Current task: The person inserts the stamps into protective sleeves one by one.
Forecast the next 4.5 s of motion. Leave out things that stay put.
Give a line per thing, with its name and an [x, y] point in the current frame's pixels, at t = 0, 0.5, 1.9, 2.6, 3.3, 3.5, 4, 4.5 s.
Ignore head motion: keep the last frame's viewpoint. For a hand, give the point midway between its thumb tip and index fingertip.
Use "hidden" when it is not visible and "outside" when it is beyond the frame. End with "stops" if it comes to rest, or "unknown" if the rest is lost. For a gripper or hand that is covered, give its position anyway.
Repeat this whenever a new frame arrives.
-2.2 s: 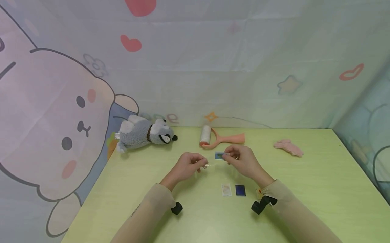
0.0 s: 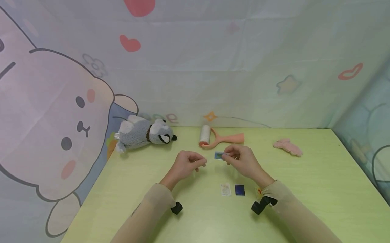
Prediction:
light blue stamp: [219, 155] [219, 157] [218, 158] [218, 161] [215, 162] [215, 162] stops

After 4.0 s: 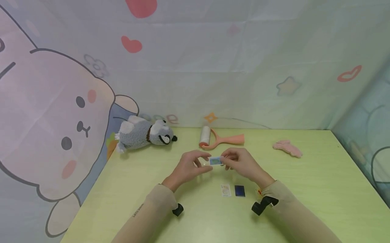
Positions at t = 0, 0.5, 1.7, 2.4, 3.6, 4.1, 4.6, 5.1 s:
light blue stamp: [216, 161] [214, 160] [212, 163] [212, 167] [206, 171] stops
clear protective sleeve: [211, 161] [212, 160] [212, 163] [212, 167] [206, 171] stops
left hand: [209, 160] [209, 159] [212, 161] [209, 163] [202, 168] [202, 167] [204, 163] [206, 164]
right hand: [218, 157] [218, 157] [216, 158] [216, 158] [220, 159] [220, 164] [222, 177] [221, 186]

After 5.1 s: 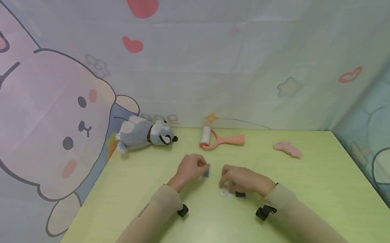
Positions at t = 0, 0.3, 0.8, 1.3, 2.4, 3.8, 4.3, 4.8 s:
white stamp: [225, 192] [224, 192] [225, 192] [230, 181] [234, 170] [233, 158] [230, 159] [228, 157]
left hand: [206, 164] [207, 163] [208, 164] [210, 164] [217, 172] [218, 164] [216, 164] [213, 165]
right hand: [221, 186] [220, 186] [221, 184] [226, 175] [231, 165] [231, 154] [228, 155] [226, 154]

